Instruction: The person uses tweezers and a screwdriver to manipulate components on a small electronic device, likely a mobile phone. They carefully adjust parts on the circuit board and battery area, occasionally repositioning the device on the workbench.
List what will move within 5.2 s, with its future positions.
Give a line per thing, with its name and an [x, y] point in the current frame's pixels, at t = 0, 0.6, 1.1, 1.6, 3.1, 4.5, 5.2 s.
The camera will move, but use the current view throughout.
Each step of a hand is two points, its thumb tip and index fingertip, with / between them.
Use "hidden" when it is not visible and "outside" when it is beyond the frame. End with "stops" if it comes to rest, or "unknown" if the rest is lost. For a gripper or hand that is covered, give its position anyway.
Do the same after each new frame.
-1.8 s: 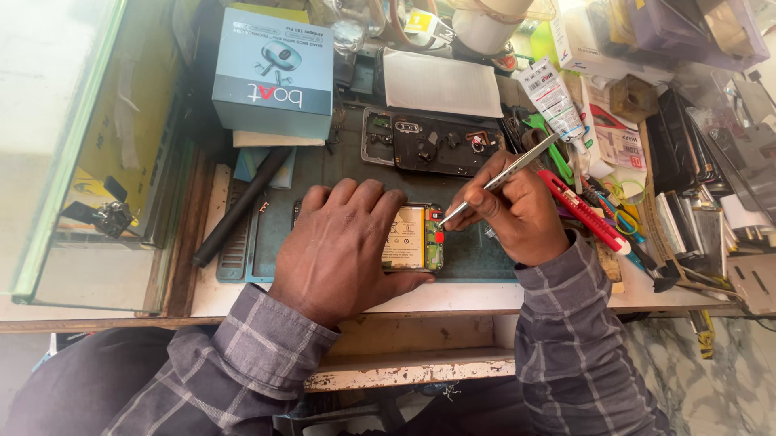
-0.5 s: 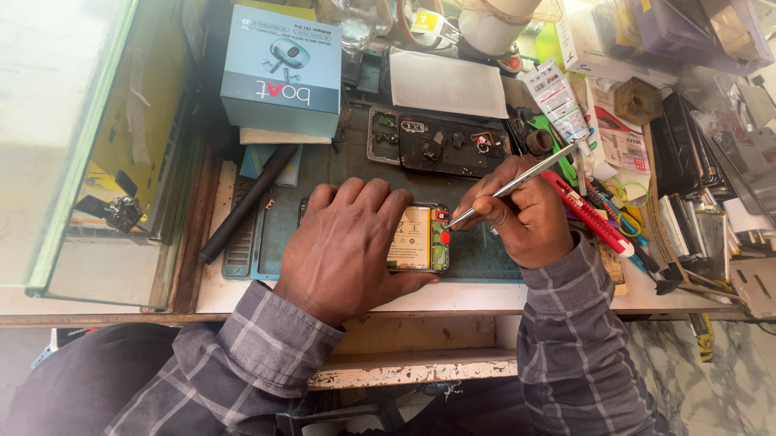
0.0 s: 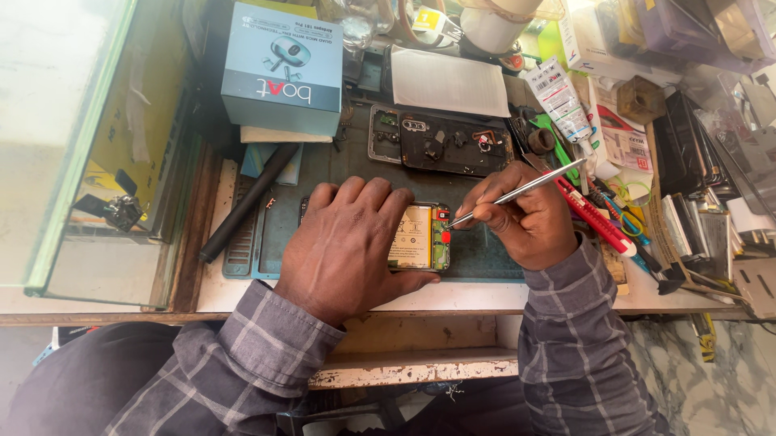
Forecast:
metal tweezers: [518, 191] [523, 192] [517, 198] [517, 203] [551, 186] [500, 177] [497, 177]
right hand: [479, 211]/[486, 202] [485, 216]/[492, 203] [480, 222]/[489, 208] [481, 230]/[487, 215] [536, 193]/[515, 196] [474, 192]/[478, 175] [467, 194]/[471, 181]

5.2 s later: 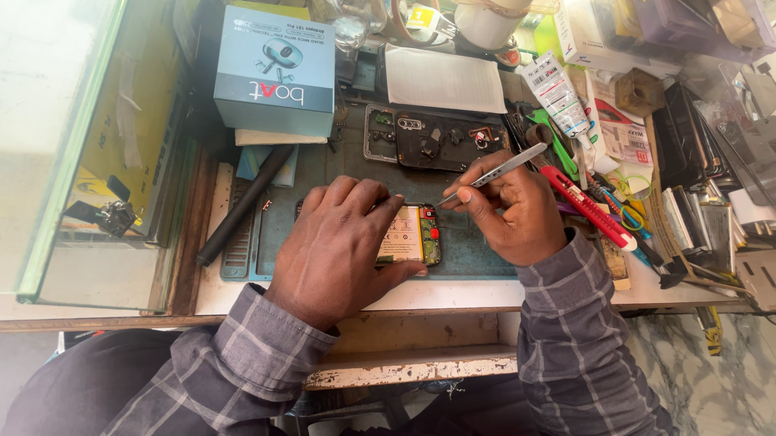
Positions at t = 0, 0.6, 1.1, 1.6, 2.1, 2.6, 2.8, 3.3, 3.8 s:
metal tweezers: [492, 174] [489, 178] [481, 182] [471, 174] [465, 175] [465, 184] [468, 191] [469, 187] [486, 182]
opened smartphone with exposed battery: [369, 235] [368, 235] [370, 236] [369, 236] [369, 236] [371, 236] [372, 236] [386, 231] [391, 231]
left hand: [419, 273]/[398, 199] [417, 272]/[398, 199] [419, 272]/[399, 199] [416, 271]/[398, 204] [417, 271]/[398, 203] [418, 271]/[401, 202] [418, 273]/[401, 201] [430, 269]/[411, 197] [432, 269]/[416, 198]
right hand: [463, 192]/[466, 179] [454, 197]/[462, 190] [447, 201]/[445, 184] [446, 197]/[444, 181] [438, 205]/[444, 186] [431, 210]/[436, 195] [430, 212]/[444, 203] [444, 207]/[448, 198] [447, 204]/[452, 196]

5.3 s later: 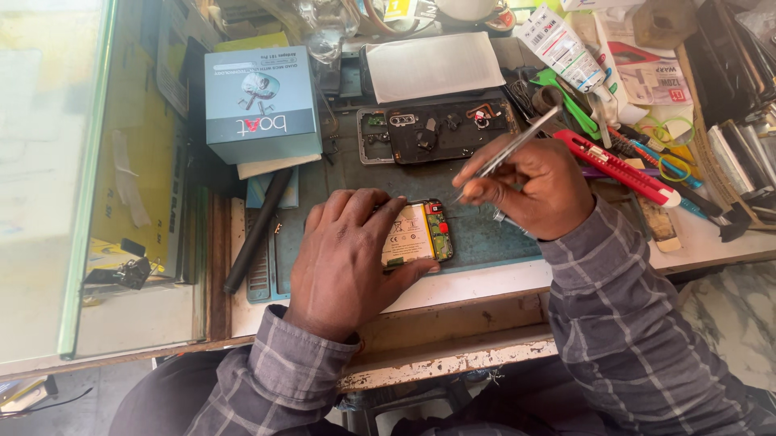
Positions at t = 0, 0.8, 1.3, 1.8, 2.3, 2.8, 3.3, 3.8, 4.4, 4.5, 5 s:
metal tweezers: [508, 151] [487, 164] [479, 170] [479, 170] [477, 176] [478, 175] [471, 176] [474, 181] [474, 177] [474, 175] [480, 168]
left hand: [433, 268]/[399, 199] [429, 269]/[398, 199] [429, 269]/[398, 198] [430, 271]/[395, 199] [430, 271]/[395, 199] [429, 271]/[394, 200] [429, 271]/[395, 199] [428, 272]/[393, 200] [427, 270]/[393, 201] [427, 270]/[395, 199] [440, 278]/[418, 247]
right hand: [471, 190]/[467, 175] [457, 207]/[461, 196] [450, 211]/[458, 198] [451, 210]/[458, 196] [447, 216]/[451, 205] [448, 214]/[451, 203] [446, 212]/[451, 201] [446, 218]/[446, 205] [447, 209]/[450, 203] [446, 207]/[451, 200] [449, 202]/[455, 194]

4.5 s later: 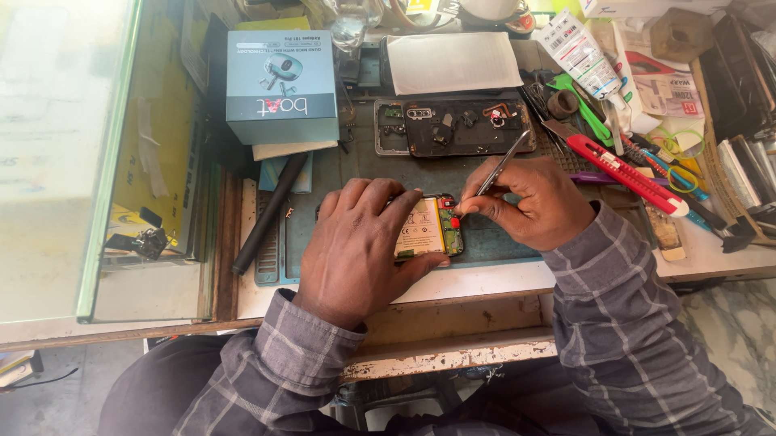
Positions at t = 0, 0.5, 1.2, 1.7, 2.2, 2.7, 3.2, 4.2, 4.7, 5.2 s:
metal tweezers: [495, 173] [501, 167] [497, 165] [500, 166] [498, 168] [493, 164] [498, 160] [490, 179] [487, 199] [485, 191]
left hand: [442, 266]/[414, 193] [455, 274]/[434, 242] [456, 276]/[451, 232] [454, 278]/[448, 229] [452, 276]/[453, 240] [453, 277]/[455, 236] [449, 278]/[443, 240] [447, 278]/[444, 237] [446, 278]/[443, 238] [448, 277]/[447, 228]
right hand: [464, 204]/[469, 198] [468, 199]/[474, 192] [466, 201]/[471, 194] [467, 200]/[473, 191] [466, 201]/[468, 189] [461, 203]/[465, 194] [465, 197]/[470, 189] [458, 214]/[463, 202] [453, 224]/[460, 212] [457, 218]/[462, 208]

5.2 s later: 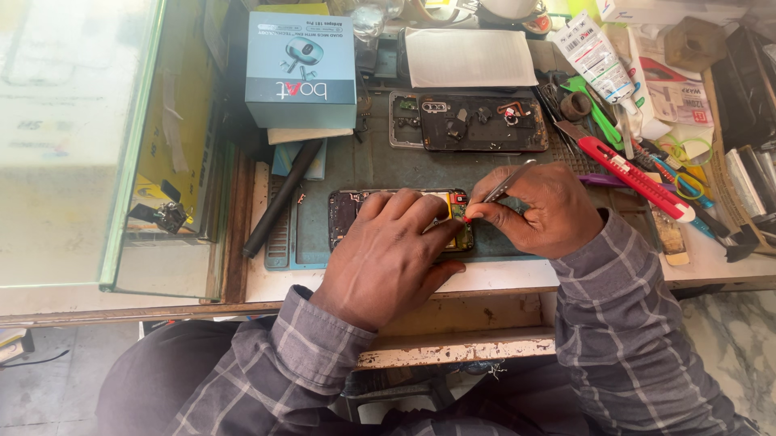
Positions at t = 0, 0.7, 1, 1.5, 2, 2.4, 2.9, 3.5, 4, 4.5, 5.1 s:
metal tweezers: [501, 188] [519, 168] [514, 169] [510, 171] stops
left hand: [460, 272]/[460, 223] [462, 271]/[464, 219] [462, 271]/[466, 228] [460, 270]/[465, 238] stops
right hand: [471, 213]/[476, 204] [480, 198]/[486, 185] [475, 200]/[483, 191] [475, 199]/[483, 193] [476, 202]/[484, 194] [476, 203]/[485, 195] [474, 205]/[481, 194] [475, 208]/[479, 197] stops

